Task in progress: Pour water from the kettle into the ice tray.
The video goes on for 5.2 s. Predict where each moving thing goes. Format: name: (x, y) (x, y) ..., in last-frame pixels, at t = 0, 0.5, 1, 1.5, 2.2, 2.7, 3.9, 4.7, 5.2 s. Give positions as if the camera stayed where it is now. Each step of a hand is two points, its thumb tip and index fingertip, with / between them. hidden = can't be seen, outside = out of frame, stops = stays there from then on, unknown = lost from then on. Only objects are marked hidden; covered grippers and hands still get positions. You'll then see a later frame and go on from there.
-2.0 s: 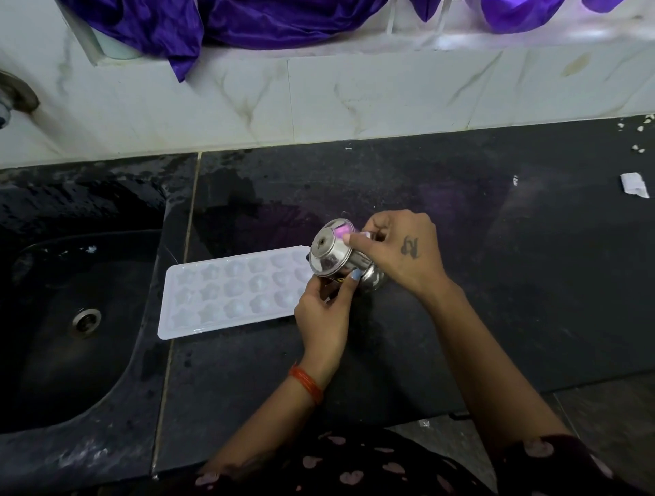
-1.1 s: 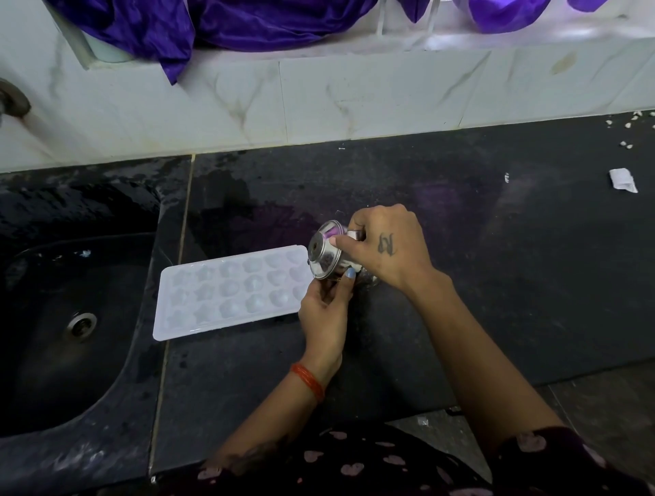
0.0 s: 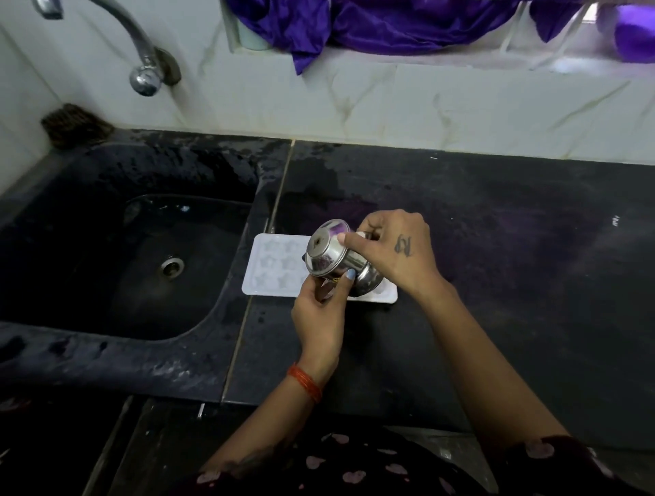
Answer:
small steel kettle: (343, 257) (297, 262) (297, 260) (318, 263) (326, 268) (338, 267) (360, 268) (377, 272) (379, 272)
left hand: (350, 270)/(343, 265) (306, 276)/(306, 275) (305, 276)/(305, 272) (331, 278)/(322, 274) (336, 285)/(332, 278) (348, 284)/(339, 279) (368, 286)/(359, 278) (383, 292)/(382, 283) (387, 292)/(383, 282)
right hand: (340, 229)/(356, 244) (279, 241)/(302, 251) (277, 238)/(302, 246) (307, 238)/(329, 248) (307, 242)/(335, 257) (329, 244)/(350, 255) (358, 243)/(374, 257) (366, 245)/(391, 262) (374, 246)/(395, 262)

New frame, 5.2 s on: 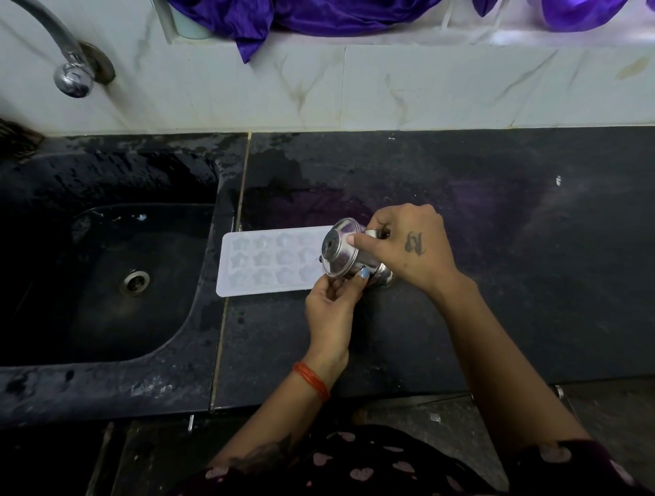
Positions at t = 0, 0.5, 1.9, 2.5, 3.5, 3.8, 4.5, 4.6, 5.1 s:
small steel kettle: (354, 255) (372, 253) (397, 254) (401, 255) (406, 244) (391, 226) (303, 161) (290, 154) (262, 134)
left hand: (364, 273)/(360, 264) (381, 272)/(375, 265) (401, 274)/(397, 266) (405, 274)/(403, 267) (408, 260)/(391, 253) (394, 240)/(373, 229) (314, 174)/(276, 156) (301, 165)/(264, 149) (276, 147)/(242, 134)
right hand: (346, 230)/(368, 242) (365, 228)/(385, 242) (390, 231)/(409, 245) (391, 230)/(416, 246) (406, 212)/(421, 228) (389, 195)/(405, 210) (312, 133)/(326, 151) (300, 128)/(312, 143) (279, 119)/(283, 126)

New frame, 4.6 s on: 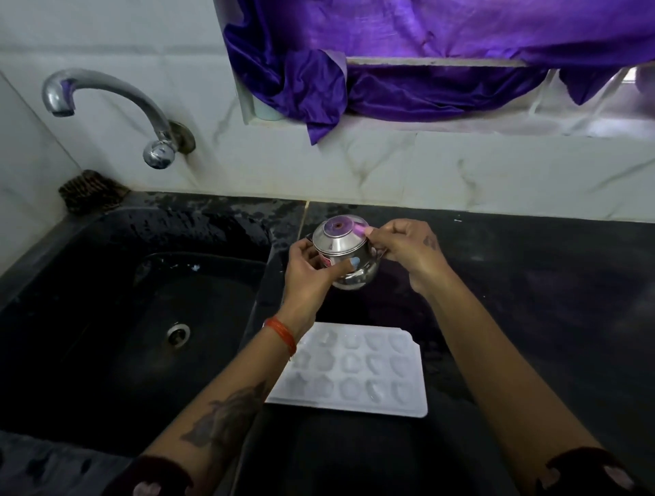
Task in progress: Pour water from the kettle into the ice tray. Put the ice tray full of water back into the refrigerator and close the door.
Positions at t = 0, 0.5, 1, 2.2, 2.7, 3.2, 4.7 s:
small steel kettle: (345, 252) (319, 215) (321, 217) (320, 224) stops
white ice tray: (343, 367) (343, 367) (343, 367) (337, 365) (336, 363) (319, 359) (229, 393)
left hand: (355, 264)/(318, 238) (331, 229)/(299, 210) (334, 232)/(303, 211) (277, 337)/(257, 316) (265, 347)/(265, 338) (244, 346)/(246, 332) (127, 421)/(132, 406)
right hand: (360, 227)/(371, 243) (338, 202)/(341, 210) (342, 207)/(342, 213) (396, 351)/(424, 322) (403, 361)/(418, 339) (387, 354)/(400, 330) (297, 349)/(307, 316)

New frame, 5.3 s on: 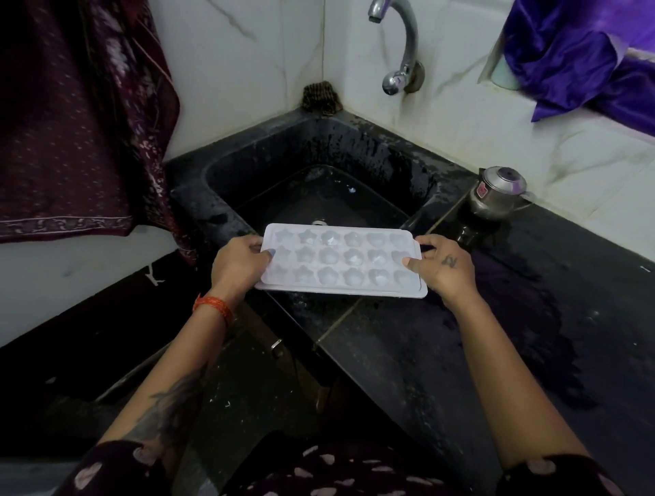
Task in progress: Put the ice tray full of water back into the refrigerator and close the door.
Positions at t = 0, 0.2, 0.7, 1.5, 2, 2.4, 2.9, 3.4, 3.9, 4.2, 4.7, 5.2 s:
white ice tray: (343, 260) (323, 258) (259, 269) (190, 353) (92, 482) outside outside hidden hidden hidden hidden hidden
left hand: (270, 246)/(271, 238) (248, 250)/(251, 243) (177, 270)/(178, 261) (80, 402)/(76, 387) outside outside unknown
right hand: (402, 256)/(414, 239) (380, 251)/(392, 234) (315, 255)/(327, 237) (250, 313)/(256, 287) (162, 405)/(162, 364) outside/(19, 479) outside outside unknown

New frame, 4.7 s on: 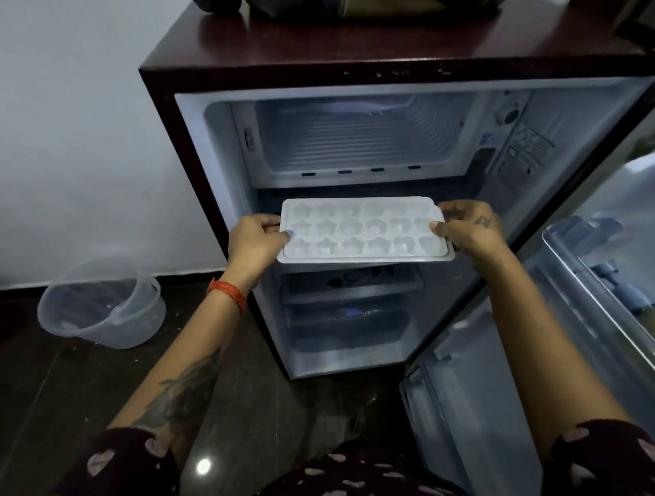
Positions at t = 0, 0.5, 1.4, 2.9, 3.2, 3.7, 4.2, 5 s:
white ice tray: (363, 229) (364, 173) (355, 142) stops
left hand: (290, 231)/(287, 218) (295, 173)/(283, 163) (291, 139)/(297, 141) (333, 216)/(312, 194) (351, 265)/(327, 235) (392, 386)/(355, 341) outside outside
right hand: (430, 222)/(436, 207) (419, 163)/(429, 154) (410, 129)/(410, 131) (378, 217)/(389, 199) (384, 272)/(398, 246) (419, 386)/(430, 342) outside outside

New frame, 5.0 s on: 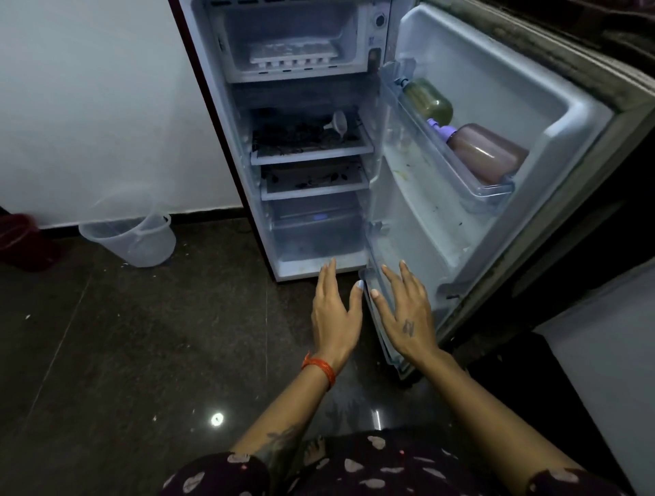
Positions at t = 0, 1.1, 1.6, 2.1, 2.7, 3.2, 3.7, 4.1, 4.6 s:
maroon refrigerator door: (471, 184) (437, 187) (422, 184) (380, 172) (342, 140) (324, 124) (312, 106) (305, 98) (284, 93)
left hand: (359, 282)/(332, 257) (524, 274)/(480, 248) (514, 264)/(461, 242) (430, 248)/(366, 228) (314, 196)/(254, 178) (261, 141)/(206, 120) (228, 104)/(189, 86) (216, 93)/(190, 73) (237, 137)/(222, 111)
right hand: (374, 289)/(384, 264) (567, 262)/(565, 246) (526, 267)/(513, 250) (458, 246)/(466, 233) (343, 189)/(343, 170) (279, 121)/(318, 101) (257, 97)/(287, 79) (250, 94)/(281, 74) (245, 145)/(259, 116)

